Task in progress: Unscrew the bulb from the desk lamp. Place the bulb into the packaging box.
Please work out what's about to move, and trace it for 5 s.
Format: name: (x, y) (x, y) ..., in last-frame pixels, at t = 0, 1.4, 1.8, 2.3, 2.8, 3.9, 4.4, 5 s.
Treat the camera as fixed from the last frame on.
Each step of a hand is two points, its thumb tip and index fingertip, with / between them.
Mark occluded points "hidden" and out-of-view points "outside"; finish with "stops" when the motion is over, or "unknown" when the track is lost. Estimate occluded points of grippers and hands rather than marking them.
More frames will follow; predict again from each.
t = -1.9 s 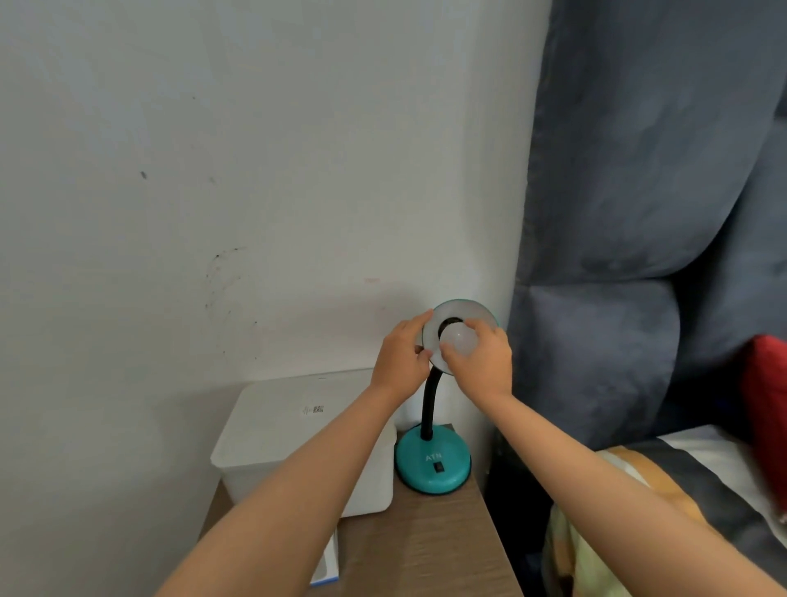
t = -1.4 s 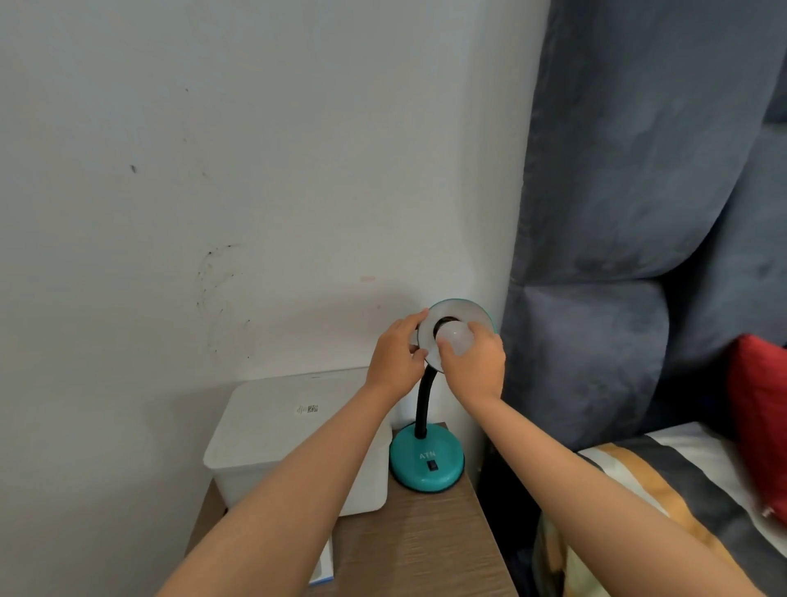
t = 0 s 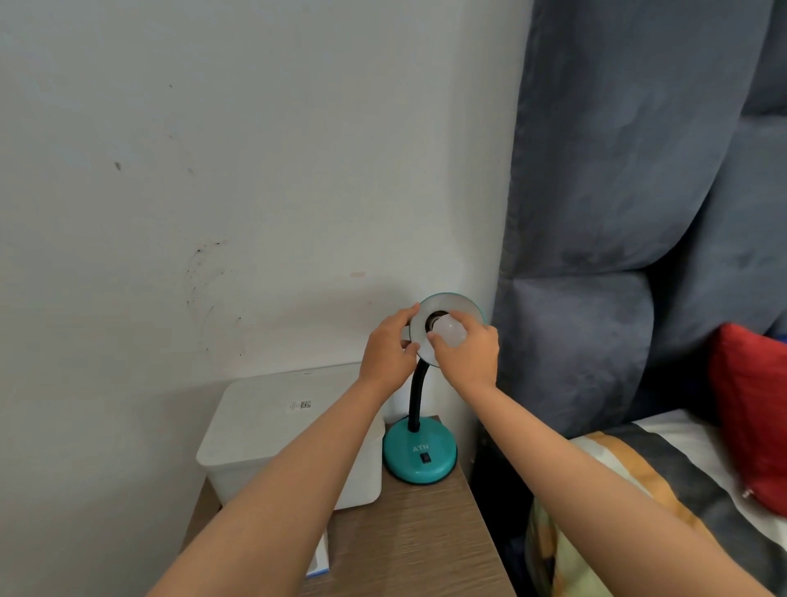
white light bulb: (448, 331) (446, 333) (448, 332) (449, 330) (452, 330) (428, 435) (352, 561) (332, 574)
blue and white bulb packaging box: (320, 556) (320, 556) (320, 556) (320, 556) (320, 556) (320, 556) (291, 542) (291, 537)
left hand: (414, 344)/(417, 305) (412, 345)/(416, 306) (413, 344)/(418, 306) (411, 345)/(416, 306) (413, 347)/(418, 306) (338, 458)/(332, 429) (306, 536)/(292, 515) (304, 531)/(278, 510)
right hand: (433, 333)/(454, 310) (436, 342)/(466, 320) (435, 328)/(451, 314) (441, 346)/(461, 314) (444, 333)/(468, 313) (412, 439)/(431, 407) (342, 560)/(371, 536) (333, 526)/(338, 502)

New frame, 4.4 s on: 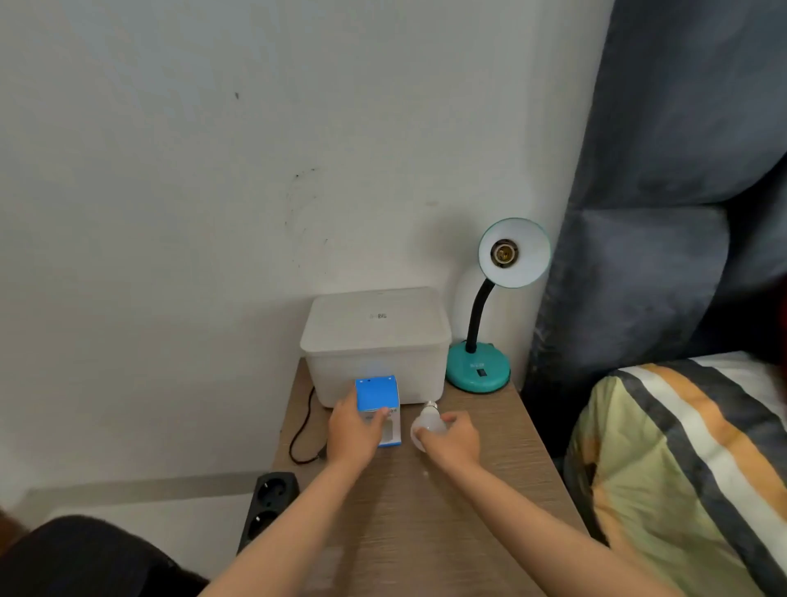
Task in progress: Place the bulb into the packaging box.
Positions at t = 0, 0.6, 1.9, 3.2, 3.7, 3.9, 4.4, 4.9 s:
white light bulb: hidden hidden (370, 414) (370, 416) (388, 386) (402, 395) (412, 400) (409, 415)
blue and white bulb packaging box: (379, 410) (378, 409) (372, 422) (377, 430) stops
left hand: (389, 408)/(377, 394) (386, 406)/(364, 392) (377, 420)/(355, 392) (371, 436)/(351, 384) (373, 435)/(351, 383) (372, 435)/(351, 387) (372, 433)/(352, 391) (371, 433)/(362, 401)
right hand: (418, 429)/(440, 417) (410, 404)/(414, 388) (384, 421)/(386, 404) (364, 423)/(372, 395) (393, 354)/(390, 364) (403, 350)/(407, 370) (382, 378)/(388, 361) (388, 414)/(388, 411)

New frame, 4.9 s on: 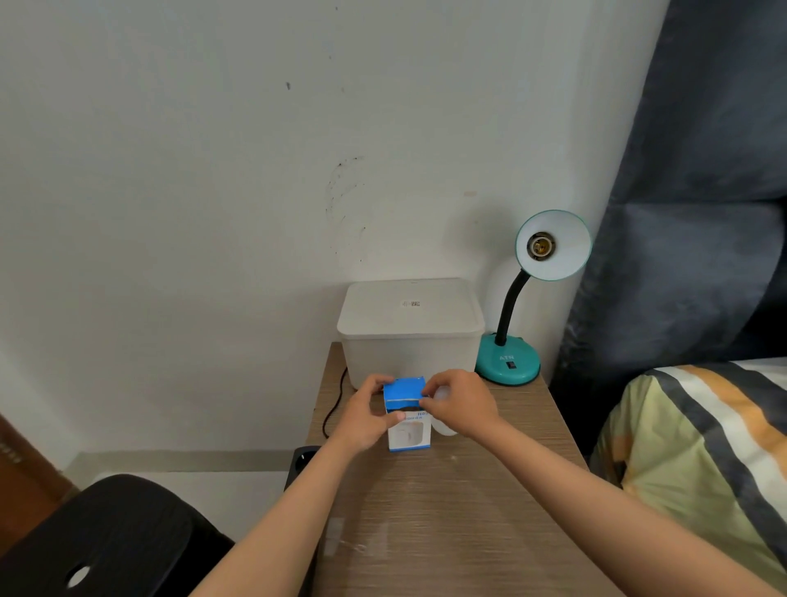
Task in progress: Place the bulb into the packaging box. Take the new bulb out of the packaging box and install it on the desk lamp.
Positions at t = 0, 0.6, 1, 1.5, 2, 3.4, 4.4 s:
white light bulb: (443, 399) (451, 421) (448, 401) (520, 330) (568, 255) (553, 243) (555, 245)
blue and white bulb packaging box: (407, 412) (406, 412) (408, 411) (416, 428) stops
left hand: (405, 415)/(396, 383) (404, 414)/(397, 387) (400, 393)/(390, 370) (450, 329)/(444, 305) (523, 259)/(511, 227) (524, 263)/(525, 223) (523, 264)/(524, 225)
right hand: (422, 397)/(421, 394) (418, 407)/(423, 406) (438, 405)/(434, 382) (512, 337)/(517, 313) (553, 267)/(579, 237) (541, 244)/(567, 234) (547, 247)/(567, 235)

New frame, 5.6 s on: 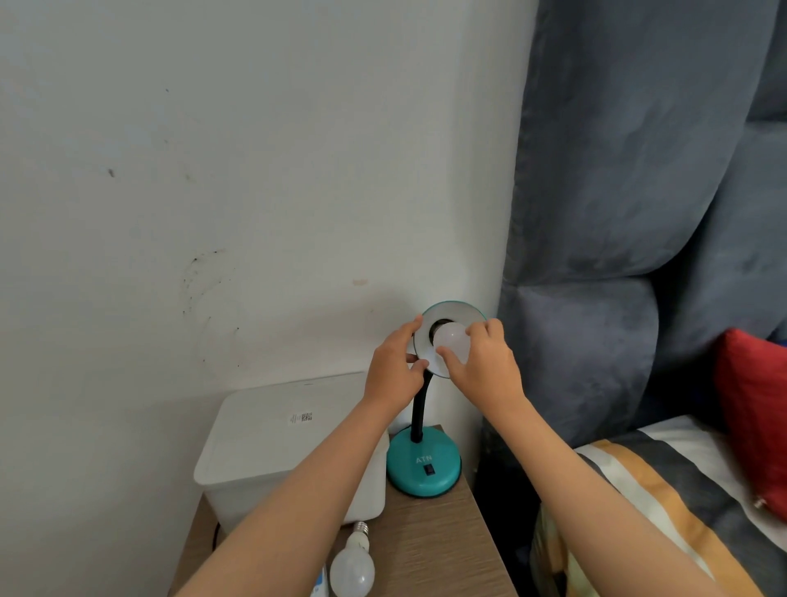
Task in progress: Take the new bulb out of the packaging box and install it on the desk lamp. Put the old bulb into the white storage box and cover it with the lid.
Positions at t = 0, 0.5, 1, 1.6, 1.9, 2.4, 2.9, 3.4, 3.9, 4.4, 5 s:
white storage box lid: (296, 423) (296, 423) (296, 423) (296, 423) (296, 423) (296, 423) (296, 423) (300, 422) (303, 406) (315, 422) outside
left hand: (425, 360)/(420, 317) (424, 361)/(420, 317) (423, 362)/(421, 317) (424, 361)/(420, 318) (425, 362)/(420, 318) (424, 362)/(418, 317) (427, 365)/(410, 323) (286, 445)/(223, 420) (266, 469)/(222, 437) (248, 530)/(190, 471) outside
right hand: (443, 348)/(467, 328) (441, 355)/(448, 325) (443, 358)/(446, 319) (441, 351)/(462, 321) (443, 351)/(465, 326) (445, 362)/(449, 325) (440, 358)/(450, 324) (336, 465)/(371, 401) (327, 452)/(358, 400) (348, 504)/(386, 418) outside

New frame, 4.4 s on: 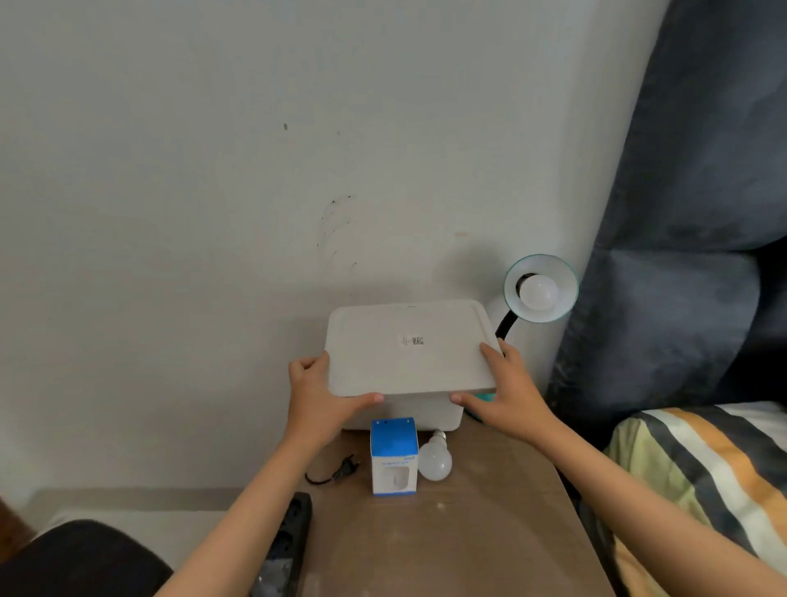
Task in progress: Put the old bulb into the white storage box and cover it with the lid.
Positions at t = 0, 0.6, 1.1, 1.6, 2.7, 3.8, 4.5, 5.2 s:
white light bulb: (434, 458) (434, 458) (434, 458) (435, 459) (418, 334) (417, 342) stops
white storage box lid: (412, 346) (452, 535) (443, 563) (452, 585) (452, 585) (452, 585) (451, 564) (433, 416)
left hand: (381, 395)/(338, 352) outside/(373, 574) outside/(369, 577) (384, 411)/(342, 381) (386, 365)/(321, 352) (372, 416)/(332, 402) outside/(381, 575) (382, 455)/(355, 421)
right hand: (450, 396)/(481, 342) outside/(549, 555) outside/(521, 548) (436, 483)/(443, 436) (413, 335)/(421, 320) (482, 478)/(494, 440) outside/(533, 564) (493, 451)/(501, 415)

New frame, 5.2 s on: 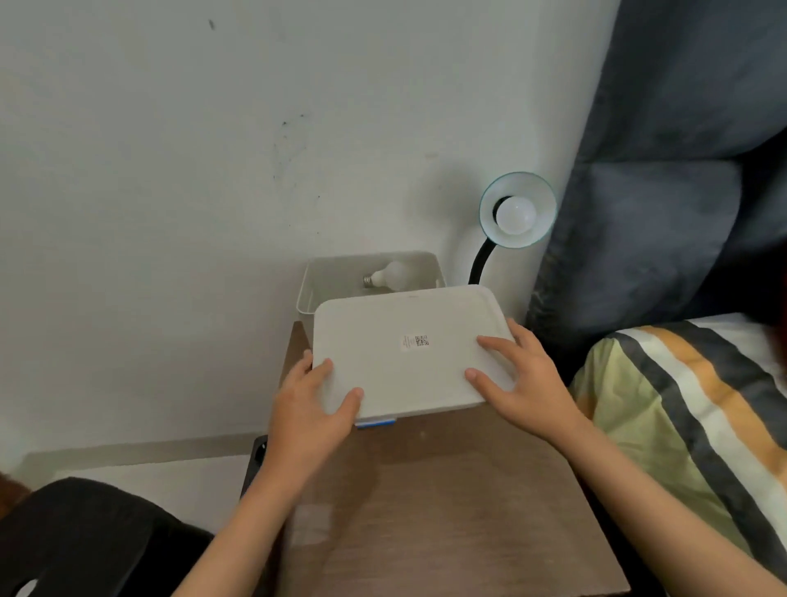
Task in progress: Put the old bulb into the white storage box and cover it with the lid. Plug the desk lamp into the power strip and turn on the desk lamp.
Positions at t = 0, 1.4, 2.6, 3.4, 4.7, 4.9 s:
white storage box lid: (412, 350) (374, 282) (365, 287) stops
black lamp plug with cord: (331, 405) (331, 405) (324, 421) (280, 440) (271, 446) (270, 446)
left hand: (356, 388)/(328, 358) (330, 290)/(307, 279) (287, 497)/(245, 464) stops
right hand: (469, 375)/(477, 341) (407, 289)/(419, 272) (328, 424)/(325, 420) (277, 419)/(286, 409) (266, 437)/(271, 422) (266, 437)/(273, 422)

